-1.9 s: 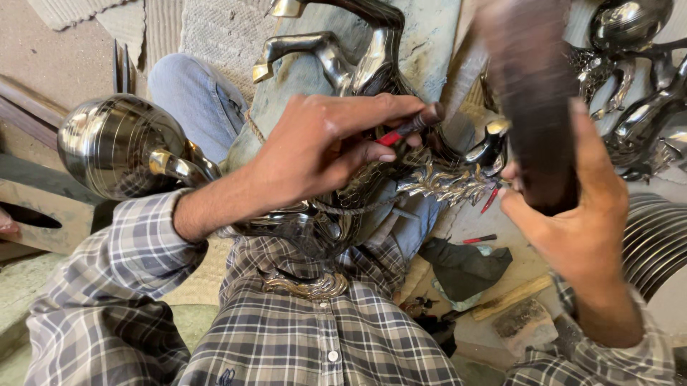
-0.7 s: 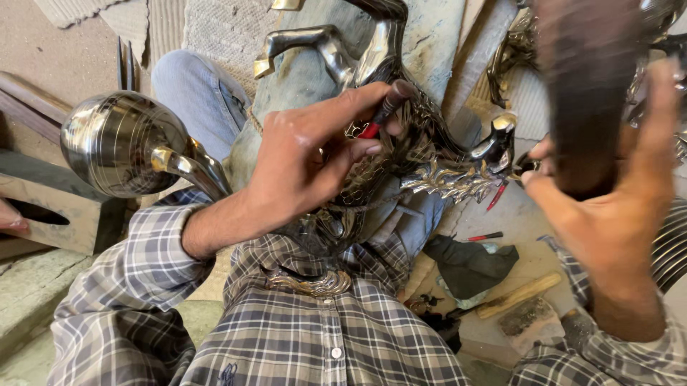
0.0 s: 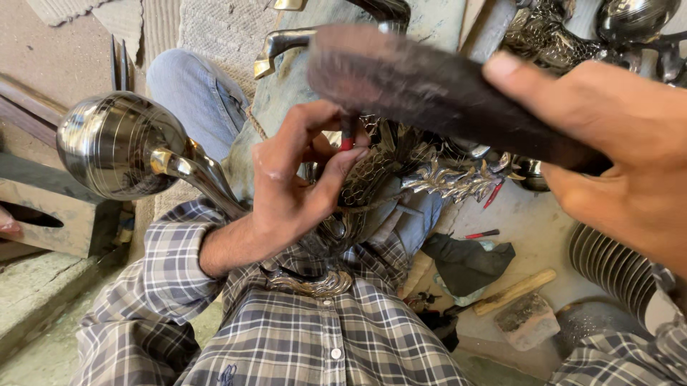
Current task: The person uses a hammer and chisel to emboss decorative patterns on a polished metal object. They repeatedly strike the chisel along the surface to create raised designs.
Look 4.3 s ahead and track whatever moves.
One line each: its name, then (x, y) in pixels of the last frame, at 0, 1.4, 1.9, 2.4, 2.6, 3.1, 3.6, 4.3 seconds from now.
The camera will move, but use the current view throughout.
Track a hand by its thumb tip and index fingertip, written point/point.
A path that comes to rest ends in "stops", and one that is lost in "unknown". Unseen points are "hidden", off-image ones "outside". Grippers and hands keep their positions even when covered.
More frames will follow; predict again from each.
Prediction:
red-banded metal chisel: (348, 131) (382, 124) (396, 130) (417, 153) (418, 158) (414, 204) (433, 129) (399, 130)
dark wooden mallet bar: (451, 94) (473, 101) (623, 112) (567, 147) (595, 197) (461, 227) (492, 279) (588, 195)
left hand: (355, 144)/(346, 103) (376, 143)/(387, 103) (382, 154)/(402, 108) (382, 164)/(428, 134) (382, 169)/(436, 142) (385, 202)/(435, 209) (413, 138)/(453, 126) (379, 148)/(411, 105)
right hand: (551, 155)/(525, 57) (522, 173)/(544, 77) (528, 181)/(623, 118) (479, 220)/(560, 169) (479, 222)/(583, 200) (434, 237)/(506, 245) (428, 229)/(485, 242) (500, 209)/(599, 178)

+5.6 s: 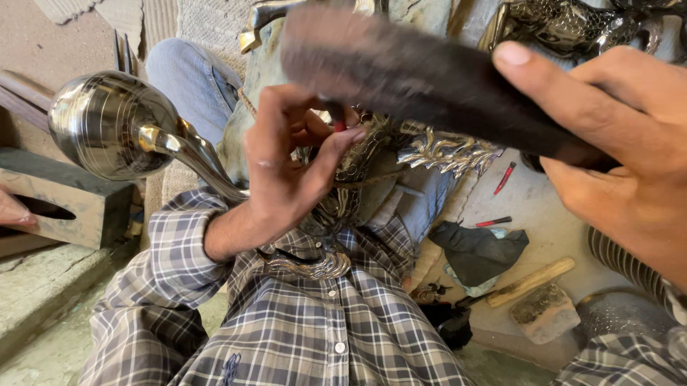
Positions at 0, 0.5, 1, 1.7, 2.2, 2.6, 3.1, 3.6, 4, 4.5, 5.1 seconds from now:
red-banded metal chisel: (337, 116) (352, 115) (402, 119) (421, 175) (448, 157) (236, 152) (240, 168) (337, 137) (327, 109) (381, 87) (362, 96)
dark wooden mallet bar: (440, 86) (451, 86) (555, 88) (512, 208) (499, 244) (458, 349) (435, 367) (552, 240) (499, 218) (568, 184) (550, 86)
polished metal horse statue on a ball: (362, 145) (362, 145) (362, 145) (362, 145) (362, 145) (350, 127) (350, 121) (350, 104) (361, 124) stops
left hand: (348, 125)/(324, 97) (357, 126)/(348, 89) (384, 134)/(411, 97) (391, 174)/(436, 173) (401, 148)/(459, 163) (258, 143)/(257, 124) (253, 153)/(239, 148) (302, 136)/(332, 120) (327, 113)/(335, 95) (373, 112)/(381, 57) (358, 116)/(358, 74)
right hand: (558, 142)/(512, 68) (561, 155)/(541, 88) (521, 168)/(569, 82) (435, 218)/(497, 197) (423, 230)/(477, 227) outside (458, 370)/(495, 375) (418, 234)/(442, 210) (409, 212)/(429, 192) (458, 204)/(499, 184) (537, 162)/(569, 82)

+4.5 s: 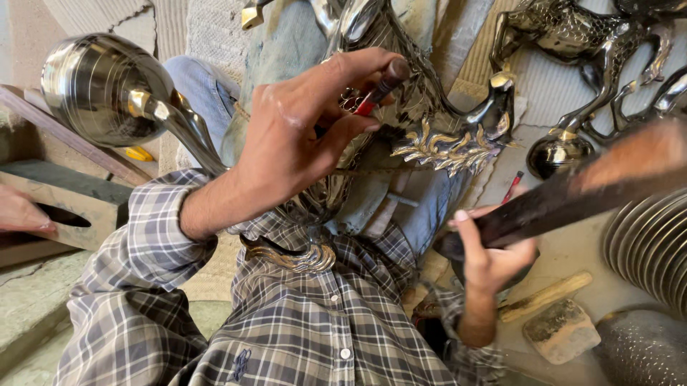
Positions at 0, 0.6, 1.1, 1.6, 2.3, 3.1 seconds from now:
red-banded metal chisel: (379, 91) (361, 101) (346, 103) (339, 114) (389, 110) (417, 142)
dark wooden mallet bar: (580, 193) (551, 87) (538, 73) (533, 86) (490, 106) (479, 168)
left hand: (373, 117)/(377, 60) (358, 121)/(356, 78) (357, 118)/(334, 77) (350, 125)/(325, 92) (378, 130)/(405, 85) (386, 151)/(439, 124)
right hand: (464, 214)/(507, 194) (542, 166)/(569, 80) (573, 150)/(599, 91) (553, 165)/(550, 117) (533, 174)/(574, 102) (446, 219)/(502, 183)

